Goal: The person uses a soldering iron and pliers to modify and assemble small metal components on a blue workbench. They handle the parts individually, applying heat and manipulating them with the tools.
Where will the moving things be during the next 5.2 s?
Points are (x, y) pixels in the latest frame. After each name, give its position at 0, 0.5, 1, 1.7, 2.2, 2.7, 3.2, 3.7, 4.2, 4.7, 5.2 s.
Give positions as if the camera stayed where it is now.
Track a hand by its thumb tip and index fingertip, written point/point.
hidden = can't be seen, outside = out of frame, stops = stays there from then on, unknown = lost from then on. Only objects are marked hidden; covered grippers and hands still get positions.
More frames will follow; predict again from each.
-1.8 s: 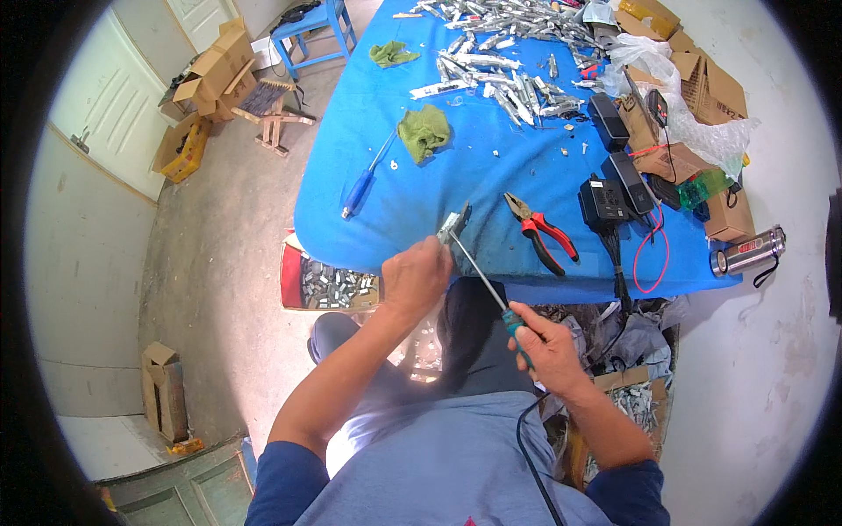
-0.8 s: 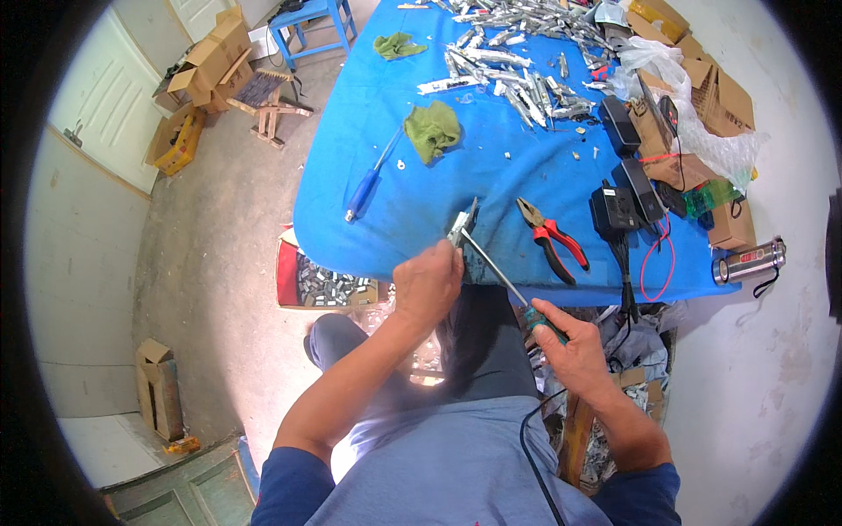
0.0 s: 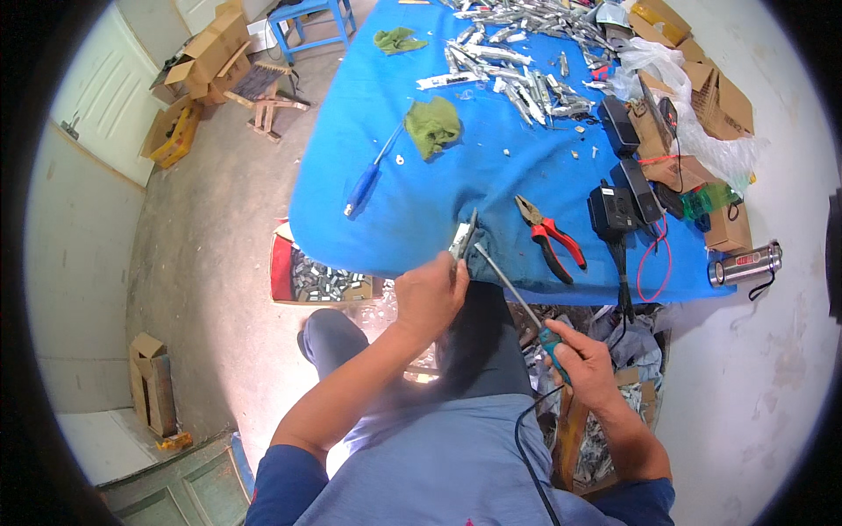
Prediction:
teal-handled screwdriver: (526, 309) (511, 305) (526, 305) (517, 312) (513, 303) (517, 295) (519, 297) (514, 292) (519, 279) (532, 268) (522, 298)
small silver metal component: (462, 239) (460, 240) (463, 240) (462, 240) (460, 235) (454, 230) (454, 235) (455, 224) (455, 219) (463, 230) (460, 230)
left hand: (462, 264)/(447, 276) (461, 264)/(446, 275) (462, 265)/(447, 277) (465, 265)/(448, 277) (464, 261)/(449, 273) (467, 256)/(451, 269) (460, 259)/(441, 269) (456, 242)/(431, 255) (456, 240)/(438, 253) (464, 254)/(445, 266) (462, 249)/(441, 264)
right hand: (557, 349)/(548, 324) (542, 342)/(532, 318) (548, 347)/(543, 316) (545, 350)/(536, 322) (538, 344)/(530, 314) (539, 329)/(533, 299) (546, 323)/(533, 302) (543, 322)/(529, 298) (549, 311)/(538, 286) (554, 295)/(546, 272) (554, 328)/(542, 306)

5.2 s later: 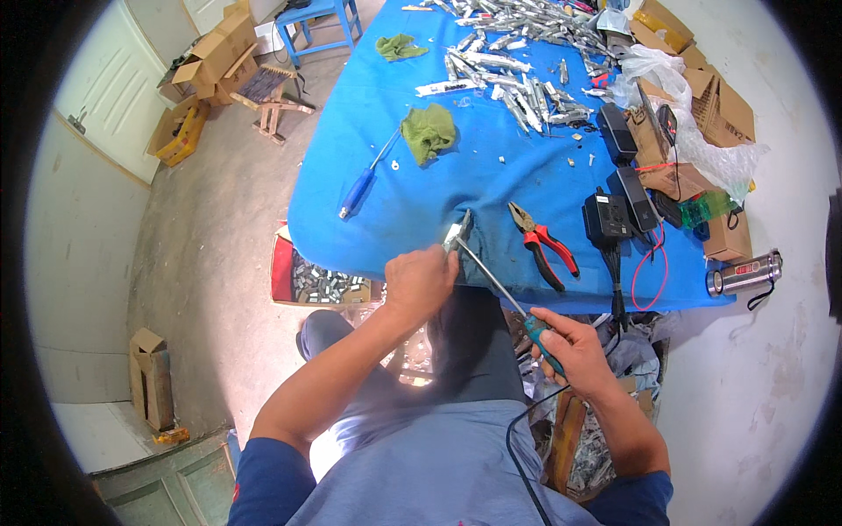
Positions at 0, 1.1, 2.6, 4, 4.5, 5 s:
teal-handled screwdriver: (514, 304) (508, 307) (519, 291) (530, 258) (538, 244) (456, 201)
small silver metal component: (455, 235) (454, 235) (454, 228) (485, 255) (462, 257) (459, 272)
left hand: (456, 254)/(436, 268) (456, 256)/(437, 269) (455, 247)/(436, 260) (480, 273)/(464, 285) (462, 273)/(444, 292) (465, 282)/(445, 301)
right hand: (544, 335)/(534, 313) (533, 342)/(523, 315) (544, 320)/(534, 297) (547, 289)/(545, 267) (552, 300)/(560, 272) (468, 248)/(479, 223)

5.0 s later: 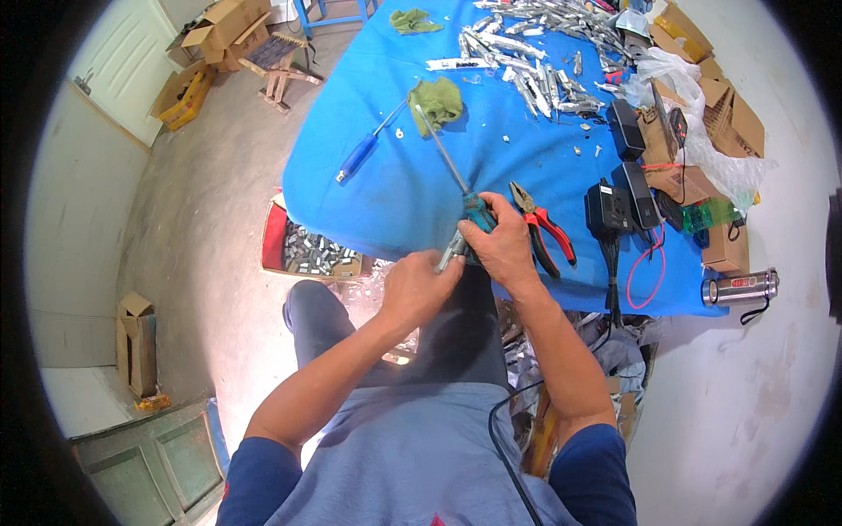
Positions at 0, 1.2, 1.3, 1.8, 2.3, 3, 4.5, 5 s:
teal-handled screwdriver: (457, 175) (513, 321) (511, 321) (512, 318) (519, 304) (516, 307) (521, 308) (526, 310)
left hand: (458, 258)/(435, 277) (462, 260)/(446, 275) (463, 261)/(447, 274) (468, 261)/(453, 277) (469, 255)/(453, 276) (461, 254)/(448, 276) (462, 258)/(449, 278) (469, 262)/(455, 282)
right hand: (464, 224)/(478, 200) (538, 354)/(527, 332) (537, 355)/(524, 334) (528, 357)/(526, 328) (539, 346)/(540, 312) (536, 335)/(529, 313) (546, 336)/(535, 317) (552, 342)/(544, 320)

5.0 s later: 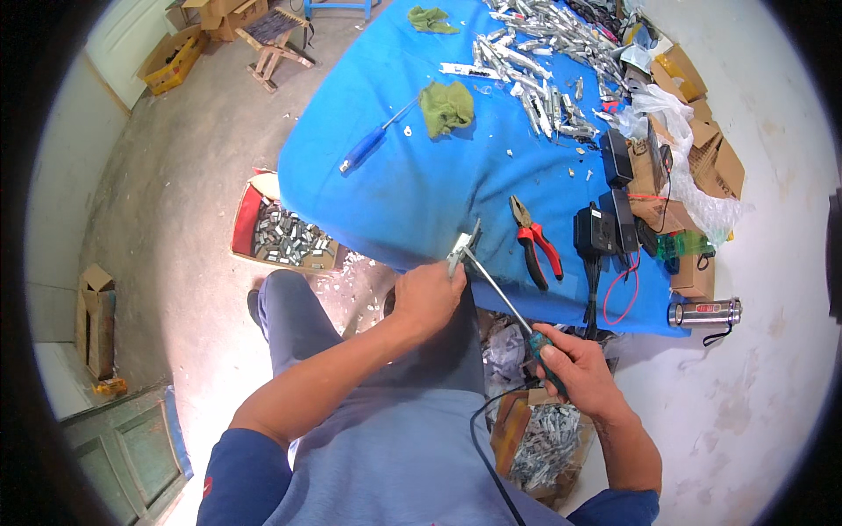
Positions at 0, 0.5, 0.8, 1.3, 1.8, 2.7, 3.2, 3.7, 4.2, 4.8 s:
teal-handled screwdriver: (518, 318) (516, 317) (517, 317) (516, 318) (514, 314) (521, 299) (511, 307) (518, 306) (520, 299) (513, 308)
small silver metal component: (460, 250) (459, 247) (459, 247) (460, 247) (458, 244) (455, 238) stops
right hand: (543, 349)/(533, 329) (541, 350)/(531, 330) (541, 350)/(530, 332) (540, 349)/(528, 331) (538, 342)/(527, 325) (542, 335)/(546, 312) (529, 333)/(521, 310) (544, 342)/(537, 312) (548, 339)/(539, 311) (542, 330)/(531, 312)

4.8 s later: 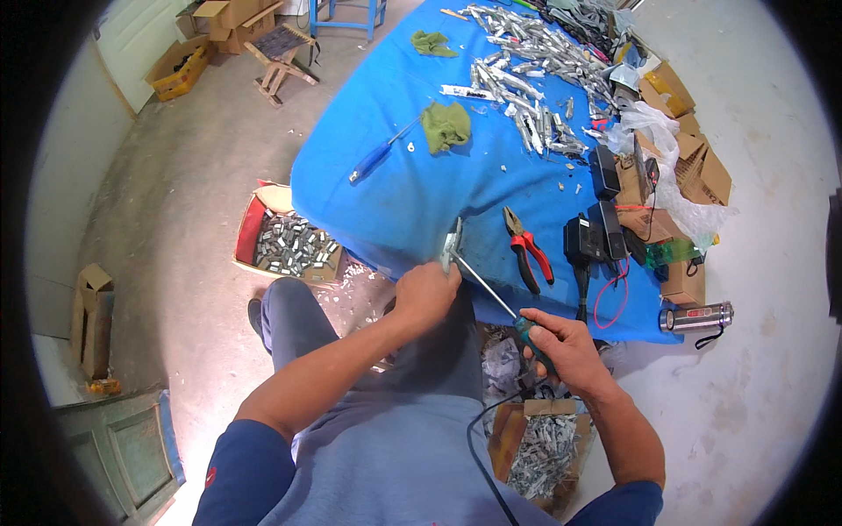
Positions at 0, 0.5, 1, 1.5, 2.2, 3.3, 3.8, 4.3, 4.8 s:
right hand: (534, 329)/(523, 313) (527, 352)/(520, 326) (536, 349)/(530, 323) (533, 346)/(527, 322) (531, 345)/(525, 323) (526, 354)/(522, 331) (532, 344)/(532, 317) (530, 344)/(526, 316) (534, 334)/(528, 311)

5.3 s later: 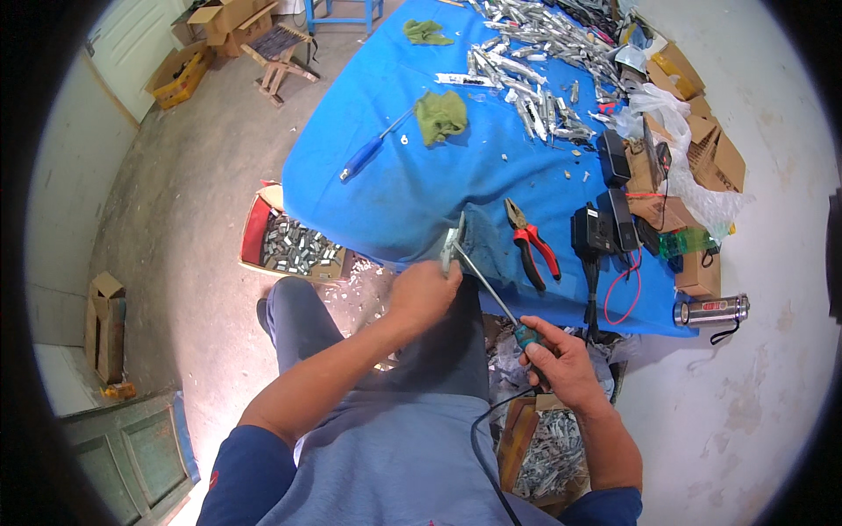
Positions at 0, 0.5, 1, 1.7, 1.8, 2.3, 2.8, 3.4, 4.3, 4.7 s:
left hand: (458, 264)/(438, 284) (463, 265)/(444, 287) (464, 262)/(444, 287) (459, 265)/(440, 288) (458, 267)/(440, 288) (459, 264)/(440, 288) (458, 267)/(440, 290) (460, 265)/(437, 290) (451, 261)/(422, 285) (448, 265)/(421, 288)
right hand: (529, 350)/(523, 322) (528, 349)/(524, 325) (529, 343)/(531, 315) (535, 337)/(531, 314) (536, 336)/(531, 316) (521, 342)/(533, 320) (528, 337)/(542, 318) (518, 334)/(511, 338) (512, 337)/(524, 325) (518, 338)/(516, 330)

